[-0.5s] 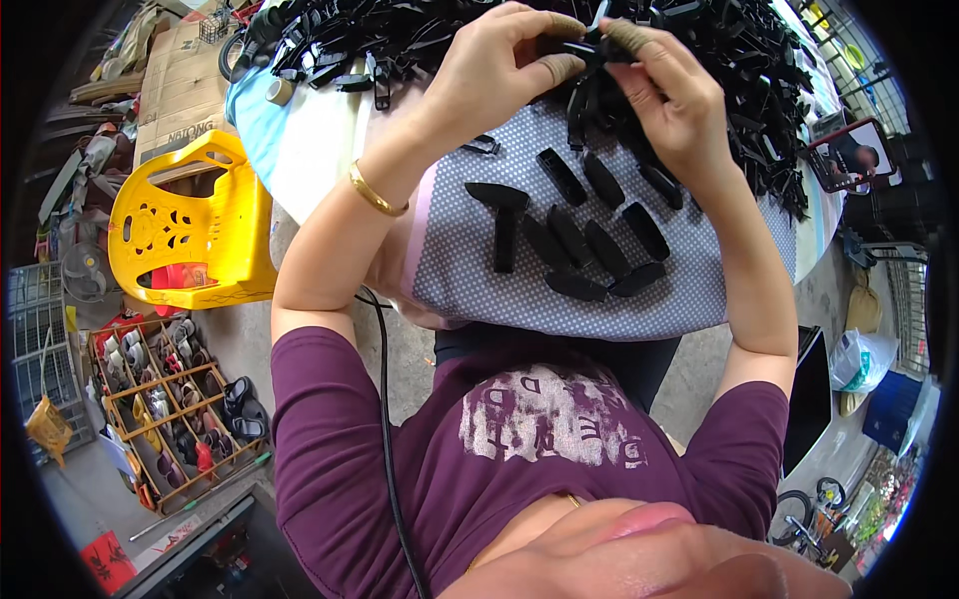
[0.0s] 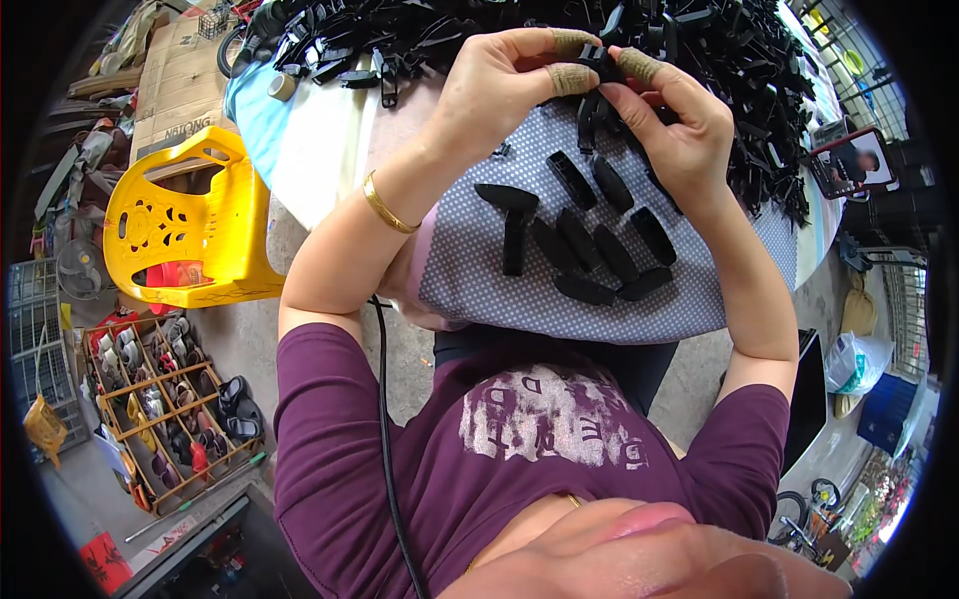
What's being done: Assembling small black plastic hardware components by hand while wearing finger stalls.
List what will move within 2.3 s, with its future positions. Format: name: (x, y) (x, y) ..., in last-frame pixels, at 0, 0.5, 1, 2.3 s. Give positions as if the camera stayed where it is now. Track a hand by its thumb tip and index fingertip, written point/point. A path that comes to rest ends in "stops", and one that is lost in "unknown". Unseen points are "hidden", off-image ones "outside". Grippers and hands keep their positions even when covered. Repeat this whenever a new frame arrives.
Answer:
black oval plastic hardware piece: (602, 66) (601, 76) (605, 120) (577, 207)
left hand: (588, 78)/(593, 45) (587, 73)/(599, 41) (579, 127)/(602, 78) (592, 46)/(597, 29)
right hand: (607, 95)/(609, 51) (589, 104)/(601, 67) (595, 139)/(597, 115) (632, 80)/(641, 26)

